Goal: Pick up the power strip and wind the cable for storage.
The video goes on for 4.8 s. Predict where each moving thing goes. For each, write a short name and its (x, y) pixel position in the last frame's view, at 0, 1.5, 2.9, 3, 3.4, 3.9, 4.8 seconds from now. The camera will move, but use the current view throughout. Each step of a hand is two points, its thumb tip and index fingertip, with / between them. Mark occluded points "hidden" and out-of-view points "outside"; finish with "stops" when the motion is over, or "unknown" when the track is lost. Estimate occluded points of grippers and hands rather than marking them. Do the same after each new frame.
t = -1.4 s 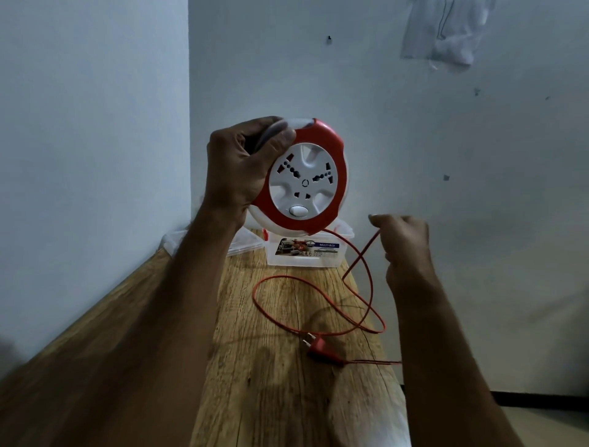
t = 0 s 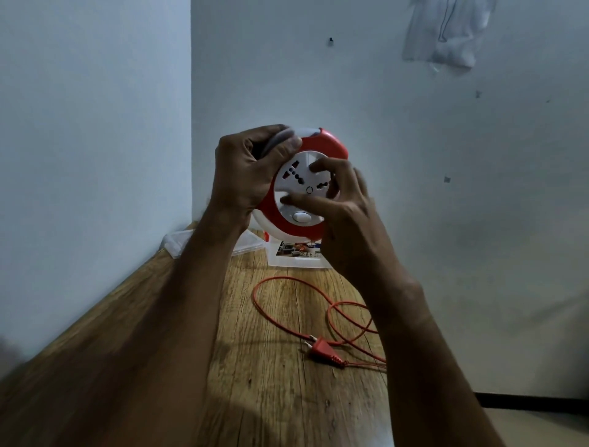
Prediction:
red and white round power strip reel: (304, 187) (313, 197) (327, 202) (319, 203) (303, 197) (312, 200) (311, 195)
left hand: (294, 138)/(288, 124) (306, 149)/(307, 137) (329, 158)/(327, 142) (321, 156)/(321, 140) (295, 149)/(294, 137) (309, 153)/(308, 141) (303, 146)/(306, 136)
right hand: (304, 225)/(291, 195) (321, 214)/(314, 189) (355, 188)/(336, 201) (354, 160)/(344, 170) (312, 231)/(289, 189) (295, 207)/(326, 171) (320, 197)/(323, 180)

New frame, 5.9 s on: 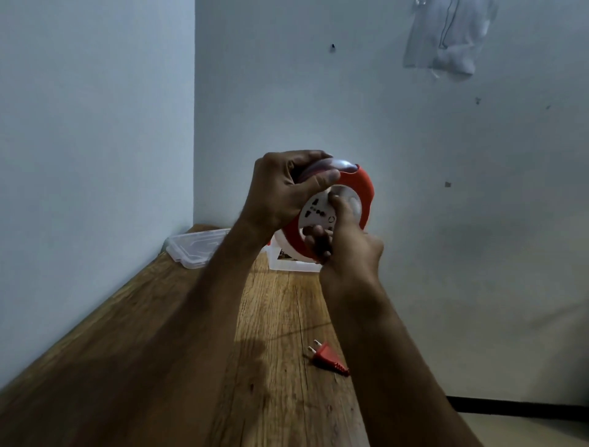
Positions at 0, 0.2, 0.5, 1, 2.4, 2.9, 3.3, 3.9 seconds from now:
red and white round power strip reel: (327, 212) (327, 213) (315, 202) (303, 200) (309, 198) (306, 203) (313, 211) (320, 211)
left hand: (333, 168)/(330, 151) (330, 173)/(327, 157) (311, 156)/(311, 144) (301, 155)/(299, 140) (305, 154)/(303, 138) (304, 158)/(300, 143) (320, 165)/(315, 148) (330, 167)/(322, 147)
right hand: (332, 195)/(337, 214) (342, 197)/(325, 214) (328, 177)/(339, 176) (303, 232)/(289, 192) (304, 222)/(301, 198) (299, 234)/(295, 197) (301, 225)/(318, 191) (319, 206)/(332, 215)

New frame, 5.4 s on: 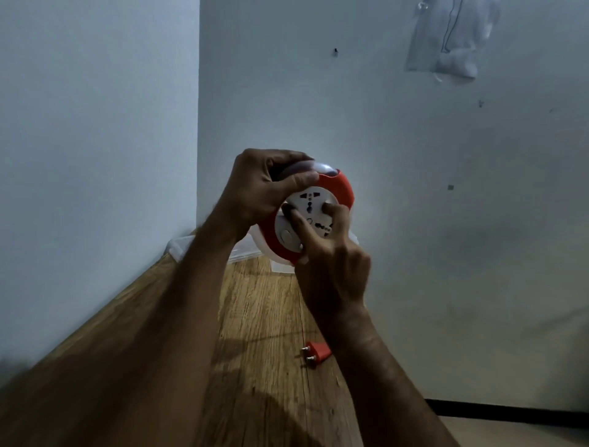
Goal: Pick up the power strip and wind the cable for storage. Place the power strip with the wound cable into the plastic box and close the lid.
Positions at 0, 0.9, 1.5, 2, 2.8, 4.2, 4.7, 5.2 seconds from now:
red and white round power strip reel: (306, 214) (313, 217) (313, 205) (317, 202) (271, 171) (115, 337) (113, 340) (119, 329)
left hand: (313, 172)/(311, 156) (315, 174)/(315, 160) (300, 160)/(301, 150) (292, 176)/(292, 175) (233, 161)/(236, 171) (88, 312)/(89, 334) (98, 310)/(93, 316) (208, 223)/(187, 216)
right hand: (296, 236)/(302, 205) (314, 204)/(312, 227) (357, 210)/(349, 206) (342, 205)/(340, 203) (295, 190)/(291, 198) (162, 330)/(192, 349) (166, 325)/(190, 342) (243, 240)/(258, 242)

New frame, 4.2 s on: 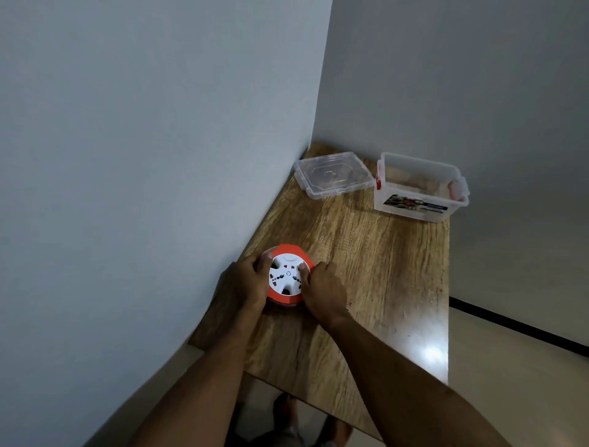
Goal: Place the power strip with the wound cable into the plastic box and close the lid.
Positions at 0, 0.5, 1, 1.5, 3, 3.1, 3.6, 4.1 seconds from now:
clear plastic box: (419, 189) (419, 189) (419, 189) (419, 189) (413, 187) (413, 189) (422, 206) (417, 240)
left hand: (268, 251)/(267, 257) (270, 245)/(266, 244) (337, 196)/(320, 182) (416, 169)/(405, 144) (392, 170)/(394, 151) (393, 170)/(395, 151) (403, 181)/(406, 167) (390, 221)/(397, 197)
right hand: (304, 264)/(317, 272) (306, 261)/(317, 269) (361, 216)/(372, 212) (449, 183)/(471, 172) (461, 188)/(466, 171) (463, 190)/(466, 174) (476, 219)/(471, 201) (470, 254)/(474, 234)

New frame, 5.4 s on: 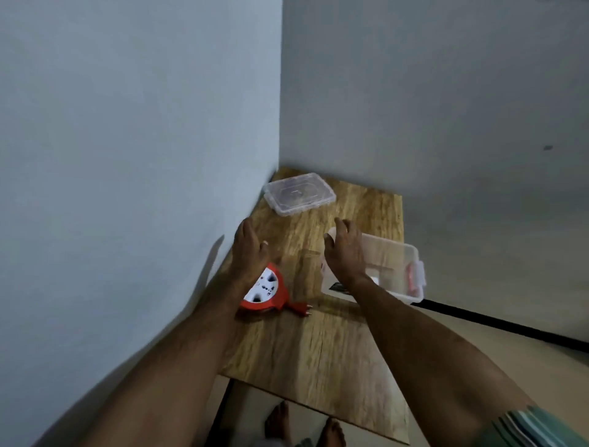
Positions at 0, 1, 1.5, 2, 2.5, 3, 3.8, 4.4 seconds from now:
red and white round power strip reel: (262, 288) (256, 285) (258, 260) (337, 220) (373, 255) (371, 265) (365, 270) (365, 270)
left hand: (263, 243)/(248, 220) (246, 280)/(235, 273) (247, 256)/(232, 246) (320, 213)/(310, 199) (352, 256)/(349, 233) (355, 259)/(350, 246) (350, 243)/(345, 223) (299, 205)/(284, 184)
right hand: (328, 235)/(336, 220) (274, 283)/(284, 287) (276, 255)/(284, 256) (359, 221)/(362, 224) (393, 262)/(400, 257) (391, 269)/(399, 262) (385, 253)/(391, 251) (353, 205)/(369, 192)

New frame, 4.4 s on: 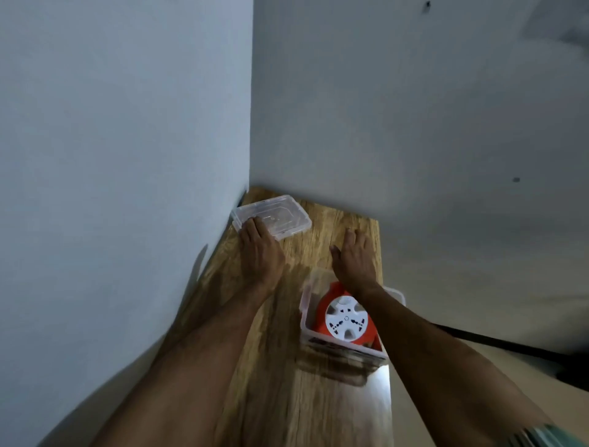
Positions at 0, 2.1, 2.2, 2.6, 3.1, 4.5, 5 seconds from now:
clear plastic box: (348, 321) (348, 321) (348, 321) (348, 321) (348, 321) (316, 285) (315, 280)
clear plastic lid: (272, 218) (312, 220) (321, 225) (348, 267) (360, 313) (318, 273) (315, 270)
right hand: (333, 245)/(350, 230) (354, 222)/(355, 205) (364, 228)/(365, 212) (399, 276)/(398, 258) (403, 328)/(414, 308) (354, 279)/(364, 262) (366, 267)/(365, 271)

